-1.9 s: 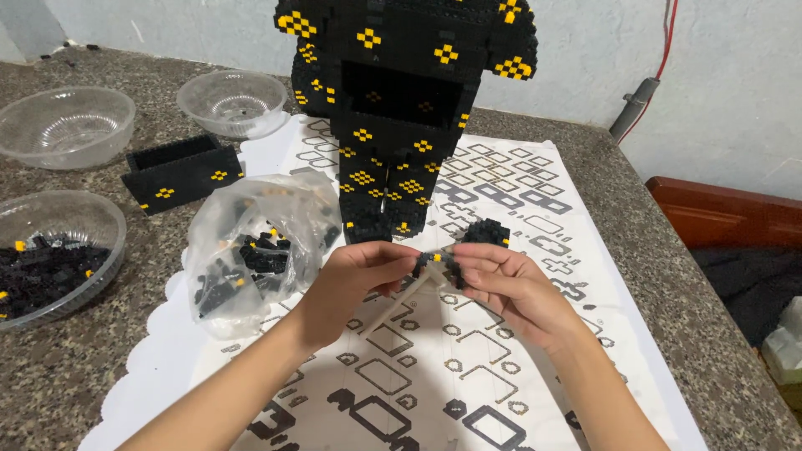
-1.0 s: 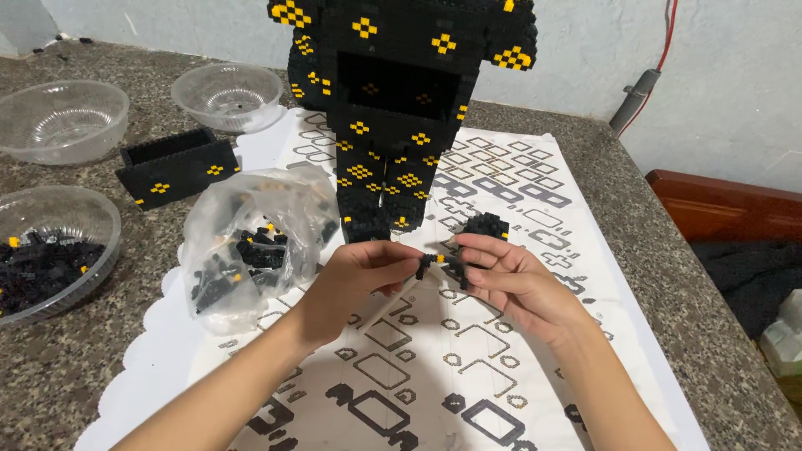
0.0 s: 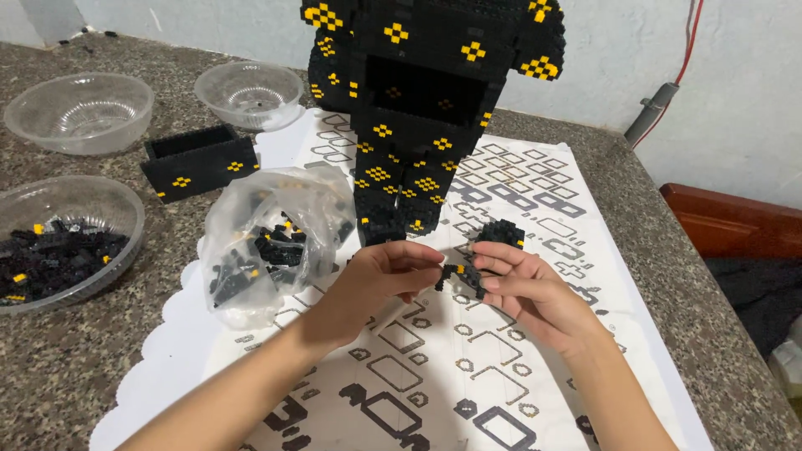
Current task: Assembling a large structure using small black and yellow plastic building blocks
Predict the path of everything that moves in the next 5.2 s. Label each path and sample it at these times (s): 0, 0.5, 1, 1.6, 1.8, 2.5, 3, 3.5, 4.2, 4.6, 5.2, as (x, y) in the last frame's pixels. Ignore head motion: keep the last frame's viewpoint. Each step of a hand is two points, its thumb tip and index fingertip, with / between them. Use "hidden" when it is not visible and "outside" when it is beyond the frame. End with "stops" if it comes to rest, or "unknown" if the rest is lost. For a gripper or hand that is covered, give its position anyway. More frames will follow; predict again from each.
small curved black and yellow brick assembly: (461, 276) (460, 276) (461, 281) (465, 282) (465, 280) (469, 277) (476, 278) (481, 271) (480, 277) (475, 280) (467, 280)
tiny yellow brick: hidden hidden hidden hidden hidden hidden (324, 228) (368, 233) (418, 238) (426, 240) (441, 267)
left hand: (437, 277)/(439, 264) (435, 277)/(439, 264) (437, 281)/(441, 266) (286, 190)/(299, 196) (284, 231)/(285, 232) (288, 222)/(276, 227) (318, 230)/(338, 227) (437, 301)/(446, 305) (409, 247)/(417, 240) (420, 252)/(422, 245) (432, 272)/(436, 263)
right hand: (490, 287)/(474, 251) (490, 288)/(471, 251) (480, 285)/(460, 257) (473, 290)/(456, 263) (473, 290)/(456, 265) (477, 273)/(464, 263) (482, 263)/(467, 259) (488, 257)/(472, 254) (484, 258)/(466, 253) (478, 263)/(460, 261) (475, 267)/(453, 262)

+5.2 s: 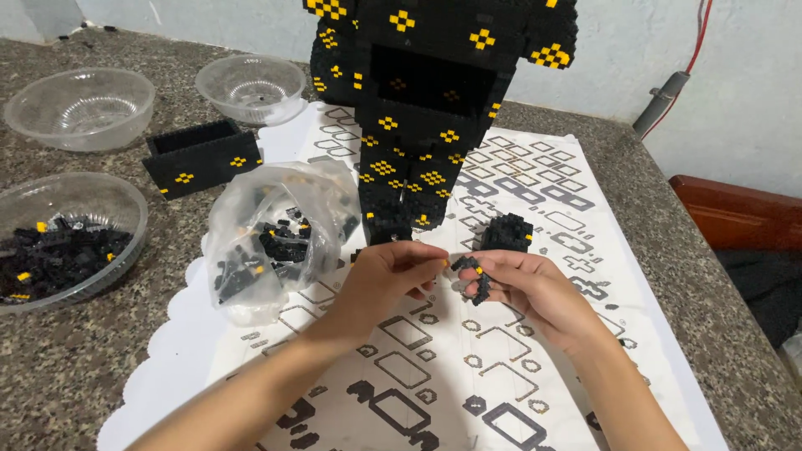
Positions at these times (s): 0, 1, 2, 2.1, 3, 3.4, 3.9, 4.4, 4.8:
small curved black and yellow brick assembly: (474, 274) (472, 273) (463, 276) (461, 275) (480, 289) (483, 288) (477, 304) (476, 304) (481, 307)
white plastic T-shaped tool: hidden hidden hidden hidden hidden hidden (446, 267) (463, 281) (463, 293)
tiny yellow brick: (447, 262) (447, 266) hidden hidden hidden hidden (459, 318) stops
left hand: (438, 266)/(442, 258) (443, 269)/(446, 257) (440, 269)/(441, 262) (439, 267)/(439, 260) (458, 280)/(459, 266) (459, 282)/(458, 272) (430, 276)/(435, 264) (454, 285)/(468, 278) (452, 302)/(466, 293)
right hand: (482, 261)/(459, 256) (481, 262)/(461, 253) (472, 269)/(454, 255) (466, 269)/(451, 257) (487, 283)/(468, 274) (487, 282)/(470, 271) (476, 297)/(468, 281) (483, 301)/(472, 291) (479, 300)/(471, 290)

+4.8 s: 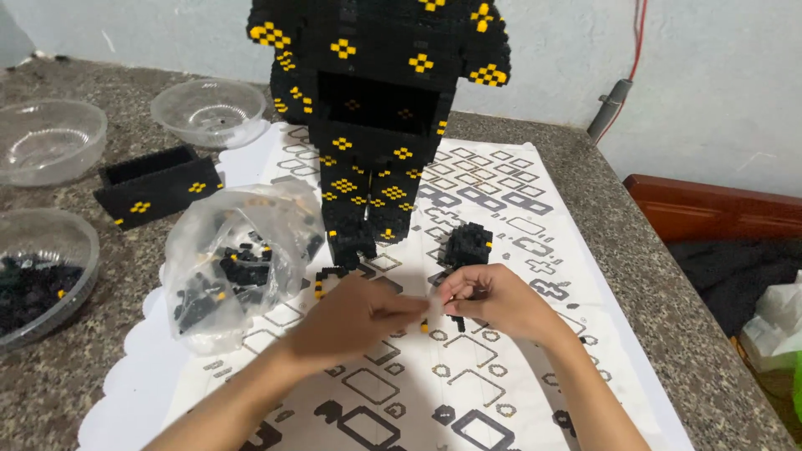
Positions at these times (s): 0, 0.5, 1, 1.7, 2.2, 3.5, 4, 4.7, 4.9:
white plastic T-shaped tool: (426, 304) (415, 283) (404, 284) (401, 282) (399, 268) (396, 260) (390, 269) (379, 283) (379, 283)
left hand: (414, 315)/(428, 305) (402, 285)/(418, 272) (391, 288)/(406, 275) (381, 286)/(402, 277) (377, 290)/(403, 267) (394, 303)/(405, 296) (388, 278)/(402, 271) (337, 221)/(339, 212) (321, 212)/(317, 219)

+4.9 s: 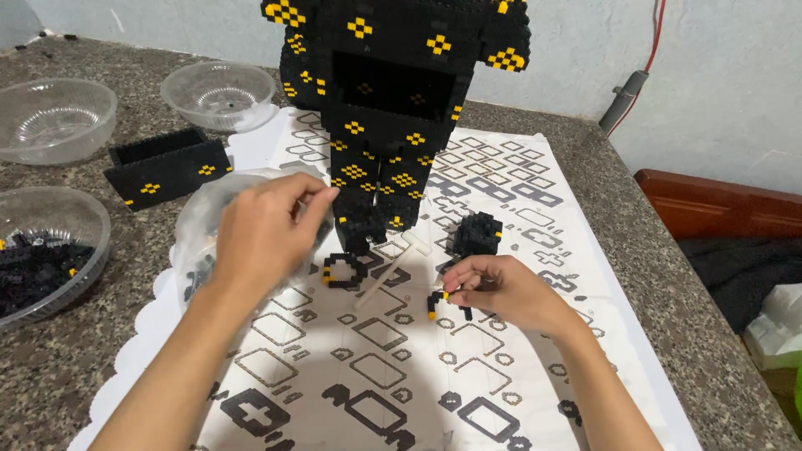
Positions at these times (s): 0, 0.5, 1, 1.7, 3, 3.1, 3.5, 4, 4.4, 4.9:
small curved black and yellow brick assembly: (447, 302) (448, 298) (445, 289) (442, 288) (439, 288) (440, 287) (440, 287) (452, 284) (446, 283) (438, 282)
tiny yellow brick: (431, 316) (432, 311) (427, 301) (425, 298) (422, 298) (422, 298) (423, 298) (426, 288) (429, 279) (423, 273)
left hand: (332, 196)/(327, 203) (247, 239)/(230, 259) (262, 266)/(258, 255) (249, 235)/(248, 242) (252, 231)/(253, 233) (251, 238)/(252, 236) (245, 237)/(245, 238) (248, 235)/(245, 237) (272, 230)/(284, 230) (415, 283)/(415, 265)
right hand: (454, 298)/(442, 287) (457, 299)/(444, 279) (455, 294)/(447, 277) (454, 295)/(442, 276) (451, 293)/(440, 276) (452, 294)/(441, 277) (452, 294)/(440, 275) (454, 291)/(446, 271) (445, 283)/(438, 271) (443, 283)/(437, 275)

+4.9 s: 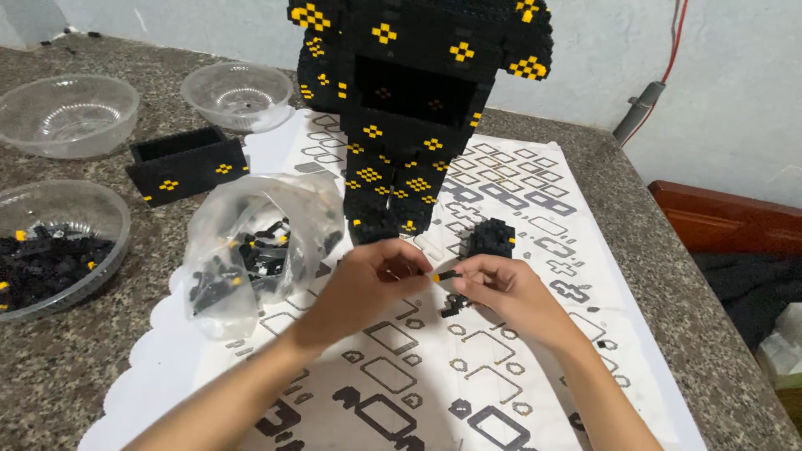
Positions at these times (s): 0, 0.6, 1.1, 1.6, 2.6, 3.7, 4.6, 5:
small curved black and yellow brick assembly: (450, 288) (451, 293) (456, 287) (460, 286) (464, 280) stops
tiny plastic brick: hidden hidden (432, 272) (431, 270) (444, 286) (444, 276) stops
right hand: (455, 289)/(449, 281) (457, 293)/(448, 287) (463, 284)/(451, 274) (466, 273)/(449, 261) (469, 271)/(456, 257) (474, 267)/(462, 252) (473, 269)/(457, 250) (475, 270)/(454, 251)

